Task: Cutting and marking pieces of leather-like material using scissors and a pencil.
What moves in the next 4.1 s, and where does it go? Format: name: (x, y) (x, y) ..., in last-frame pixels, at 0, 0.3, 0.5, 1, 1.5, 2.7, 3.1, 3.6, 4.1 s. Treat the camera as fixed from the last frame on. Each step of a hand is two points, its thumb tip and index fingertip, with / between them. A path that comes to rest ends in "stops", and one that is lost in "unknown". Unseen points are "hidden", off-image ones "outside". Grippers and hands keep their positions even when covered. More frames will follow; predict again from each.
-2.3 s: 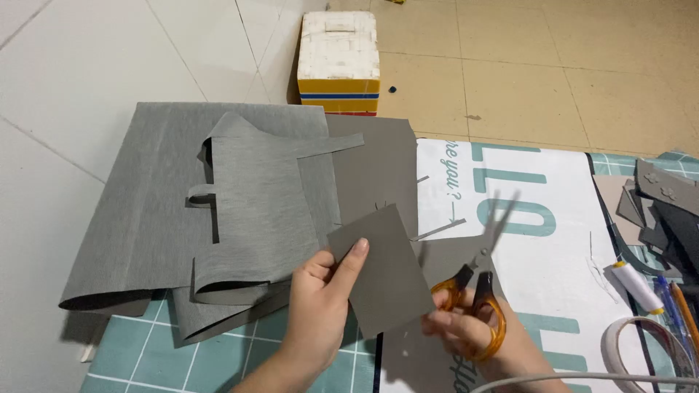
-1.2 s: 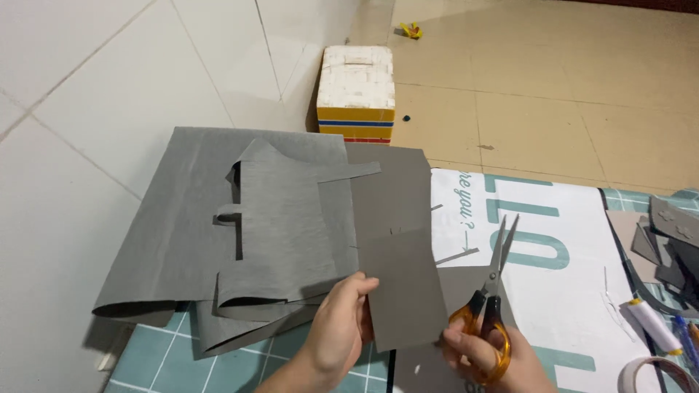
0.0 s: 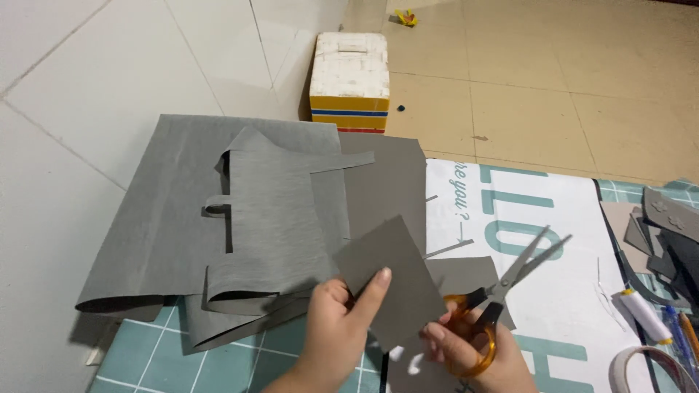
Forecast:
orange-handled scissors: (496, 294) (435, 314) (436, 320) (436, 318) (441, 307) (508, 251) stops
small gray leather rectangle: (393, 282) (377, 276) (384, 283) (385, 284) (387, 282) (393, 313) (405, 338) (418, 322) (436, 309)
orange pencil: (691, 338) (691, 338) (691, 338) (691, 338) (691, 338) (691, 338) (691, 338) (696, 370) outside
left hand: (382, 279)/(379, 317) (369, 270)/(369, 295) (378, 276)/(372, 305) (378, 278)/(374, 304) (378, 274)/(370, 295) (392, 323)/(387, 267) (391, 330)/(387, 318) (401, 331)/(401, 309) (419, 324)/(419, 268)
right hand: (435, 330)/(443, 322) (438, 351)/(428, 370) (438, 356)/(433, 381) (439, 355)/(435, 385) (445, 342)/(434, 361) (514, 284)/(542, 256) (571, 270)/(585, 243) (662, 338)/(687, 356) outside

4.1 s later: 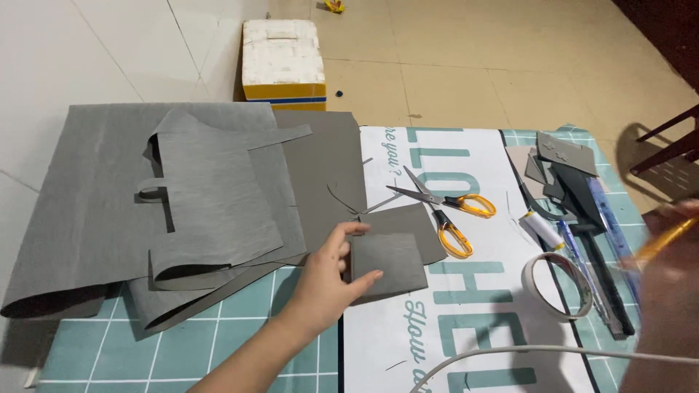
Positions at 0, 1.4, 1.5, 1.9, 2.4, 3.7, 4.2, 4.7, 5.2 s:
orange pencil: (666, 239) (453, 239) (454, 239) (452, 240) (450, 241) (451, 242) (450, 242) (453, 242) (483, 238)
left hand: (373, 280)/(370, 229) (411, 323)/(404, 285) (412, 322)/(405, 284) (410, 325)/(406, 285) (413, 325)/(405, 284) (412, 326)/(404, 283) (413, 325)/(406, 287) (414, 326)/(406, 285) (411, 336)/(401, 287)
right hand: outside/(680, 212) (416, 224)/(413, 242) (417, 224)/(412, 241) (415, 225)/(410, 239) (414, 226)/(408, 238) (413, 226)/(407, 241) (411, 226)/(406, 240) (415, 226)/(410, 244) (457, 213)/(459, 228)

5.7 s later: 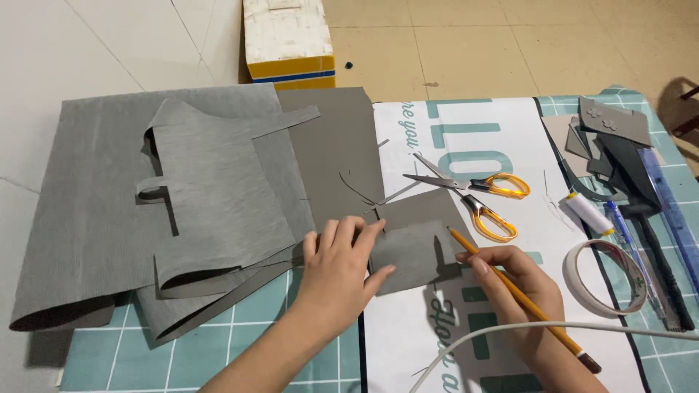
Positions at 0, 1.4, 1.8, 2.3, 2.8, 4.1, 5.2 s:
orange pencil: (522, 298) (468, 303) (466, 301) (465, 298) (476, 289) (477, 296) (493, 205)
left hand: (389, 268)/(379, 224) (418, 337)/(414, 318) (422, 334)/(411, 311) (422, 340)/(413, 315) (413, 340)/(410, 302) (421, 344)/(409, 291) (429, 337)/(432, 299)
right hand: (475, 265)/(473, 263) (437, 302)/(458, 305) (435, 301)/(461, 305) (436, 298)/(458, 303) (447, 281)/(465, 290) (445, 286)/(469, 296) (431, 205)/(448, 228)

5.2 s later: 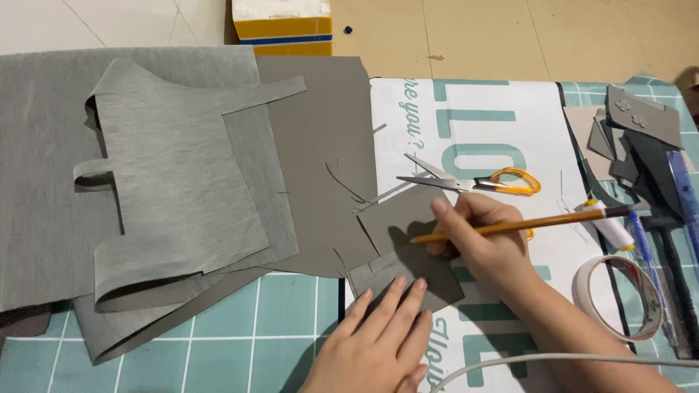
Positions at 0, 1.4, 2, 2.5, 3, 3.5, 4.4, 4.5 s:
orange-handled scissors: (467, 186) (467, 186) (467, 186) (500, 218) (600, 209) (469, 249) (408, 297) (404, 299)
small gray leather rectangle: (404, 284) (401, 289) (396, 283) (395, 284) (384, 319) (375, 277) (326, 263) (329, 265)
orange pencil: (522, 225) (638, 217) (574, 288) (581, 294) stops
left hand: (424, 363)/(430, 316) (393, 320)/(399, 288) (369, 308)/(362, 281) (372, 272)/(376, 244) (374, 274)/(379, 274) (361, 271)/(367, 279) (310, 255)/(320, 247) (313, 258)/(320, 254)
right hand: (436, 209)/(455, 238) (586, 168)/(605, 189) (525, 235)/(522, 213) (499, 241)/(528, 226) (511, 237)/(510, 239) (404, 275)/(410, 255) (441, 349)/(426, 318) (435, 347)/(443, 346)

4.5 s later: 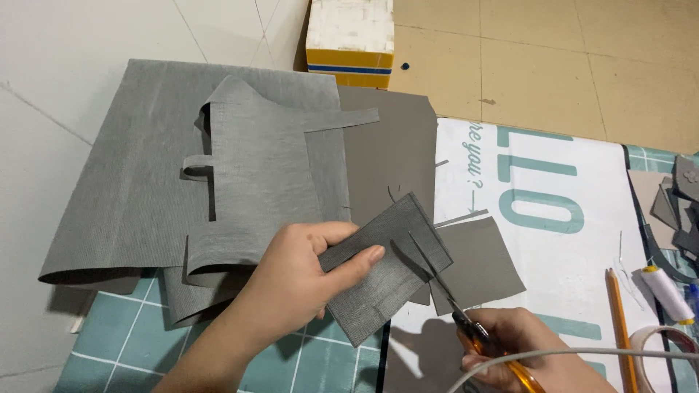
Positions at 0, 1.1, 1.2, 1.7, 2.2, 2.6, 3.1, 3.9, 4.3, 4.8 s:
orange-handled scissors: (454, 308) (459, 313) (459, 313) (459, 314) (469, 300) (458, 300) (443, 319) stops
small gray leather rectangle: (386, 269) (389, 269) (388, 269) (388, 271) (393, 246) (391, 216) (398, 232) (400, 235) (398, 232) (399, 242)
left hand: (375, 260)/(377, 258) (378, 262)/(379, 264) (378, 261)/(380, 263) (378, 261)/(379, 264) (367, 251)/(372, 236) (378, 249)/(383, 236) (394, 263)/(389, 271) (396, 264)/(395, 266) (397, 264)/(395, 264) (381, 246)/(380, 264)
right hand: (469, 364)/(476, 365) (472, 369)/(476, 364) (474, 366)/(475, 364) (467, 375)/(473, 369) (465, 335)/(476, 353) (460, 346)/(450, 343) (435, 359)/(450, 367) (439, 358)/(452, 368) (438, 356)/(454, 368) (432, 358)/(451, 372)

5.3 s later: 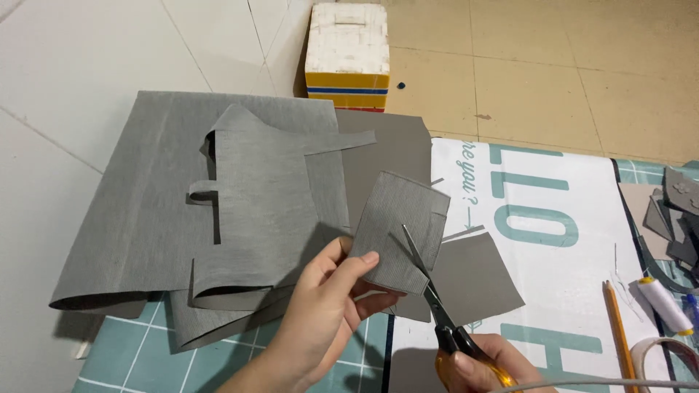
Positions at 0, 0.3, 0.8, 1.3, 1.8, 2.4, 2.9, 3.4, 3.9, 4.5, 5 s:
orange-handled scissors: (438, 312) (444, 308) (446, 319) (439, 321) (436, 319) (434, 317) (437, 318) (451, 311) (449, 313) (444, 314) (542, 296)
small gray leather rectangle: (400, 233) (403, 243) (400, 256) (391, 257) (387, 262) (388, 263) (394, 274) (415, 296) (417, 298) (408, 299) (390, 318)
left hand: (367, 259)/(383, 246) (380, 260)/(384, 262) (395, 295)/(402, 265) (383, 268)/(381, 285) (378, 271)/(382, 265) (378, 272)/(380, 265) (385, 280)/(384, 270) (403, 301)/(404, 293) (403, 305)/(403, 297) (389, 283)/(392, 293) (379, 272)/(379, 292)
right hand: (457, 357)/(453, 370) (477, 352)/(460, 356) (452, 361)/(452, 370) (435, 365)/(439, 370) (432, 361)/(434, 370) (428, 361)/(434, 374) (436, 360)/(434, 374) (450, 354)/(444, 377) (446, 366)/(438, 373) (439, 365)/(434, 377) (467, 326)/(469, 313)

